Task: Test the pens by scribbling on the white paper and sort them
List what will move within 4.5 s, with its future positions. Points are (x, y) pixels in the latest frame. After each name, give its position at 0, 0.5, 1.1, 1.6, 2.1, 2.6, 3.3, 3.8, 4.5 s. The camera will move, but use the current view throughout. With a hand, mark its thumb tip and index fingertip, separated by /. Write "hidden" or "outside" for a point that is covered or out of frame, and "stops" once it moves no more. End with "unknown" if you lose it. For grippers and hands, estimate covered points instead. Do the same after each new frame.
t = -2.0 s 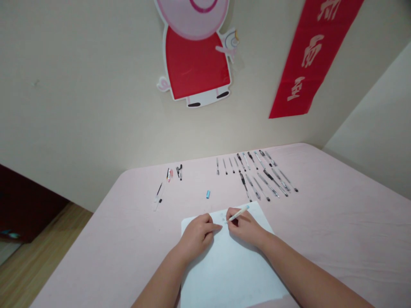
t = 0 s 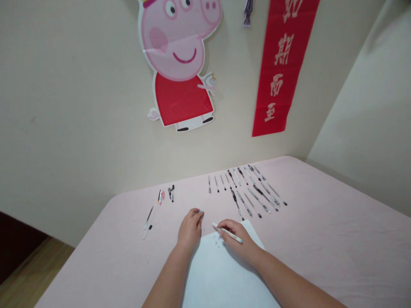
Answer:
white pen: (228, 233) (224, 230) (217, 229) (217, 228) (218, 230) (217, 228) (212, 226) (227, 208) (228, 205)
light blue pen cap: (199, 216) (199, 216) (195, 214) (202, 219) (204, 220) (203, 219) (200, 215) (225, 197) (225, 194)
left hand: (200, 219)/(206, 213) (198, 219)/(203, 214) (196, 210)/(193, 210) (203, 215)/(204, 215) (202, 214)/(206, 218) (202, 214)/(204, 218) (200, 212)/(199, 205) (202, 212)/(203, 209) (205, 215)/(206, 213)
right hand: (220, 232)/(217, 232) (220, 231)/(216, 228) (218, 235)/(209, 229) (218, 233)/(209, 225) (220, 232)/(210, 226) (218, 232)/(210, 225) (219, 235)/(212, 234) (229, 220)/(223, 210) (231, 222)/(223, 218)

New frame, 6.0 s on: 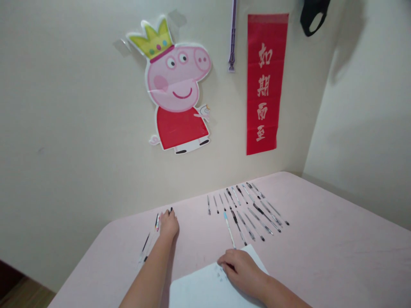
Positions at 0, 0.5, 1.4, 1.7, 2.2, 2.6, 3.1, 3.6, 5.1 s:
clear pen barrel with black grip: (171, 210) (187, 219) (197, 238) (186, 235) (180, 238) (181, 239) (196, 238) (199, 242) (200, 243)
thin black ink refill: hidden hidden (190, 230) (191, 236) (190, 237) (192, 235) (214, 238) (224, 233) (225, 232)
left hand: (175, 217)/(176, 211) (186, 229)/(191, 221) (195, 244)/(201, 243) (187, 240)/(193, 236) (189, 246)/(189, 246) (186, 245)/(189, 249) (204, 246)/(207, 248) (204, 247)/(207, 254) (204, 248)/(206, 256)
right hand: (225, 265)/(217, 268) (226, 265)/(218, 269) (225, 264)/(218, 270) (225, 265)/(217, 270) (225, 265)/(217, 269) (225, 265)/(217, 269) (224, 259)/(213, 238) (232, 246)/(226, 225) (233, 246)/(227, 226)

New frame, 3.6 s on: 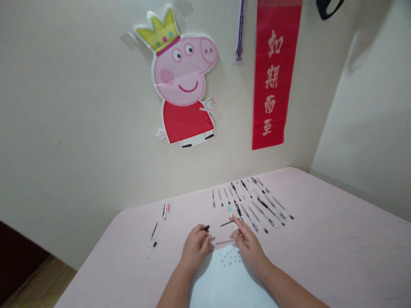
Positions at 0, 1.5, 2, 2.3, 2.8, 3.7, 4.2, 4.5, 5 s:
thin black ink refill: (228, 223) (229, 223) (228, 224) (228, 224) (221, 230) (202, 220) (205, 221) (207, 220) (212, 221)
left hand: (209, 236)/(212, 242) (209, 236)/(211, 243) (209, 238)/(211, 244) (209, 238)/(212, 245) (214, 241)/(217, 245) (203, 235)/(207, 231) (204, 236)/(207, 238) (211, 237)/(213, 236) (218, 237)/(220, 239)
right hand: (235, 236)/(230, 216) (237, 236)/(231, 217) (236, 238)/(230, 219) (236, 237)/(229, 219) (229, 246)/(221, 226) (230, 252)/(217, 236) (230, 252)/(217, 237) (229, 250)/(217, 238) (228, 250)/(215, 235)

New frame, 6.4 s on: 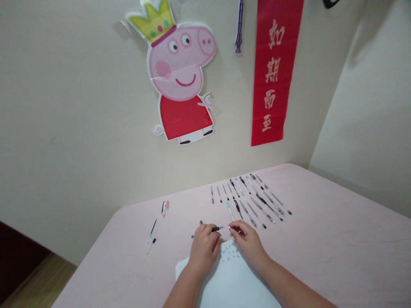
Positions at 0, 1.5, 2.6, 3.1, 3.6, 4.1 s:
clear pen barrel with black grip: (212, 230) (217, 234) (219, 235) stops
left hand: (218, 239)/(222, 241) (220, 245)/(228, 245) stops
right hand: (229, 228)/(228, 228) (229, 234)/(226, 235) (228, 232)/(229, 241) stops

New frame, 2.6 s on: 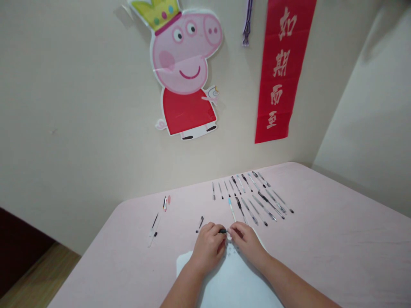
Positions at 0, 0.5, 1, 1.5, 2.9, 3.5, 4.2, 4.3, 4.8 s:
clear pen barrel with black grip: (220, 231) (221, 231) (220, 230) (221, 232) (220, 223) (248, 238) (247, 247) stops
left hand: (224, 241)/(228, 241) (223, 242)/(229, 242) (222, 241)/(228, 241) (223, 241)/(228, 243) (218, 241)/(225, 235) (211, 258)/(217, 251) (214, 260)/(220, 258) (215, 261)/(220, 257) (219, 267)/(227, 265)
right hand: (229, 228)/(230, 237) (230, 228)/(232, 239) (230, 228)/(231, 236) (230, 230)/(231, 238) (227, 243)/(217, 223) (233, 225)/(233, 225) (234, 255)/(231, 256) (237, 257)/(234, 258) (238, 255)/(236, 258)

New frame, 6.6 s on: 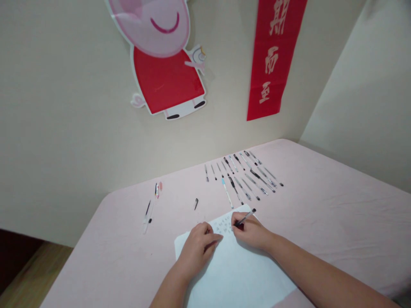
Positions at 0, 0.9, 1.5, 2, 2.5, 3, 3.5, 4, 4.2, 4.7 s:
clear pen barrel with black grip: (245, 218) (246, 221) (245, 222) (245, 222) (245, 221) (244, 218) (244, 223) (241, 222) (240, 222) (236, 216)
left hand: (217, 242)/(224, 238) (216, 243)/(224, 239) (216, 243)/(224, 238) (216, 243)/(224, 239) (216, 242)/(224, 238) (216, 243)/(223, 238) (206, 218)/(210, 218) (194, 204)/(199, 198) (196, 204)/(200, 196) (199, 201)/(198, 198)
right hand: (235, 228)/(233, 230) (235, 230)/(234, 232) (235, 231)/(233, 234) (234, 232)/(233, 235) (235, 229)/(233, 232) (233, 224)/(230, 225) (231, 222)/(223, 220) (233, 222)/(229, 221) (232, 221)/(229, 226) (233, 218)/(223, 212)

